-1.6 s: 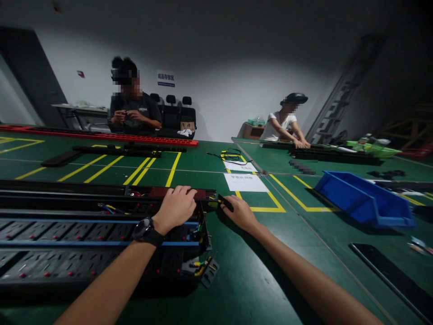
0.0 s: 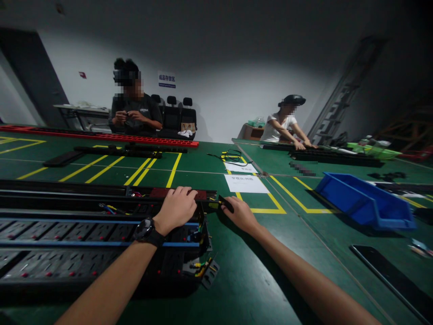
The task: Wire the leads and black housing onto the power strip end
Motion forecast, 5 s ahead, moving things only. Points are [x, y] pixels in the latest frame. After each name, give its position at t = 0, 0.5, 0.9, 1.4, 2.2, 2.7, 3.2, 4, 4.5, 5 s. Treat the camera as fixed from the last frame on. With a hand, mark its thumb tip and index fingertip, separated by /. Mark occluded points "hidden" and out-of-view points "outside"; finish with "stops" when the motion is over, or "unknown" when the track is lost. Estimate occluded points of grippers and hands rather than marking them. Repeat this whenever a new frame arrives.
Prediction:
dark gray end plate: [210, 274] [210, 274] [210, 274] [210, 274] [210, 274] [210, 274] [210, 272] [211, 276] [230, 246] [234, 234]
right hand: [223, 206]/[221, 203] [223, 206]/[221, 204] [223, 207]/[221, 203] [223, 206]/[222, 199] [234, 227]/[229, 218] [225, 269]/[211, 254] [221, 273]/[208, 259] [214, 301]/[216, 268] [228, 255]/[224, 237] [235, 235]/[228, 213]

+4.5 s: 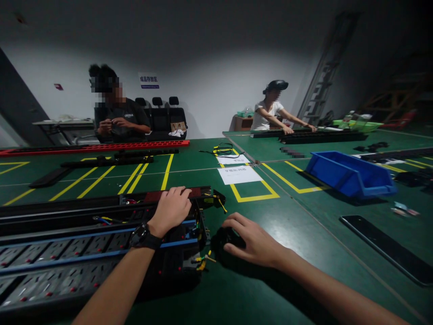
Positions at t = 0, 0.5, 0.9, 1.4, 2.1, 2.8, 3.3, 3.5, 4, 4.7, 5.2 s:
dark gray end plate: [229, 237] [232, 225] [234, 217] [243, 214] [246, 211] [243, 211] [241, 210] [240, 209] [242, 210] [246, 211] [247, 212]
right hand: [227, 246]/[221, 230] [233, 226]/[223, 206] [232, 226]/[227, 214] [240, 217]/[240, 214] [244, 214]/[243, 211] [248, 211]/[241, 209] [244, 211]/[241, 210] [243, 209]/[241, 210] [244, 211]/[242, 211] [248, 211]/[246, 212] [250, 212]/[249, 214]

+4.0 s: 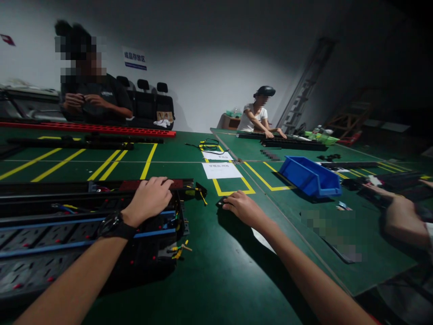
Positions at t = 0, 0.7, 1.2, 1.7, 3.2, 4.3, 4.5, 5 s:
black plastic housing: [182, 224] [182, 224] [182, 224] [182, 224] [182, 224] [184, 230] [183, 231] [201, 214]
right hand: [223, 205]/[221, 205] [227, 205]/[225, 206] [228, 206]/[227, 208] [228, 205]/[226, 203] [188, 262]/[169, 257] [195, 240]/[184, 228] [194, 241]/[183, 230] [209, 216]/[206, 218]

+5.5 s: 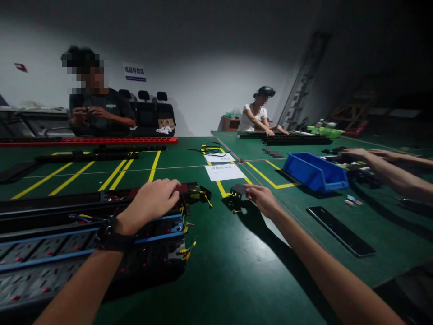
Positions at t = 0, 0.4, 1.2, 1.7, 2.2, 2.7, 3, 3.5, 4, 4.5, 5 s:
black plastic housing: [238, 190] [240, 193] [238, 198] stops
short yellow-green wire lead: hidden hidden [189, 223] [189, 225] [186, 223] [185, 219] [181, 218] [205, 223] [213, 224] [239, 194] [249, 202]
left hand: [177, 191]/[178, 189] [178, 231]/[181, 237] [190, 222]/[181, 226] [186, 223]/[183, 227] [184, 223]/[181, 225] [175, 222]/[176, 226] [171, 221]/[169, 224] [202, 218]/[198, 223] [215, 219]/[217, 224] [184, 195]/[187, 192] [180, 202]/[179, 205]
right hand: [245, 190]/[242, 186] [246, 194]/[241, 190] [244, 198]/[239, 196] [240, 196]/[234, 195] [241, 196]/[237, 195] [242, 196]/[238, 195] [244, 191]/[242, 191] [224, 210]/[218, 207] [210, 224]/[215, 231] [241, 194]/[239, 197] [251, 197]/[250, 200]

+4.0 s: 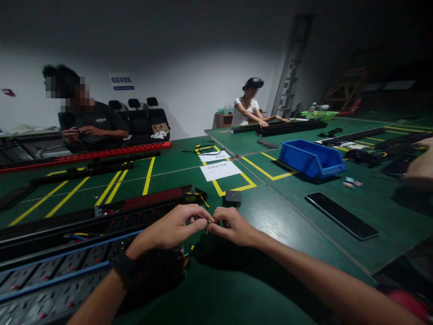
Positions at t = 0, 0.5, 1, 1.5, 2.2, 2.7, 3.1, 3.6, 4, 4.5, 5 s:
black plastic housing: hidden hidden hidden hidden [183, 216] [184, 216] [215, 209] [252, 207] hidden hidden hidden
short yellow-green wire lead: [208, 227] [235, 191] [247, 198] stops
left hand: [207, 222]/[212, 226] [178, 200]/[181, 197] [175, 208]/[176, 211] stops
right hand: [205, 227]/[212, 234] [237, 191]/[235, 195] [248, 193]/[247, 195] [248, 190]/[246, 182] [200, 220]/[192, 200] [183, 217]/[186, 218] [219, 204]/[213, 203] [252, 197]/[248, 197] [255, 196]/[251, 197] [255, 198]/[252, 198] [231, 193]/[230, 195]

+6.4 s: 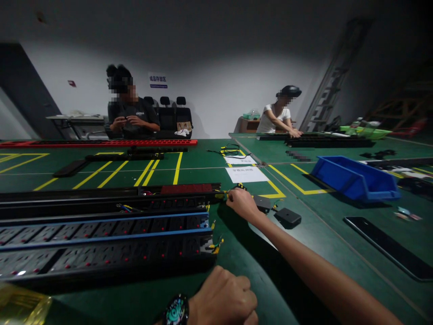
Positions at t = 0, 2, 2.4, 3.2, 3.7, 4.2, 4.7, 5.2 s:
left hand: [255, 320]/[239, 310] [255, 314]/[242, 323] [258, 319]/outside [241, 266]/[245, 266] [238, 259]/[247, 252] [208, 229]/[212, 230] [213, 237]/[215, 239] [212, 239]/[213, 242]
right hand: [231, 199]/[230, 203] [273, 208]/[272, 210] [272, 223]/[271, 227] [242, 265]/[241, 260] [245, 255]/[239, 247] [233, 242]/[227, 239] [235, 253]/[220, 243] [235, 253]/[220, 244]

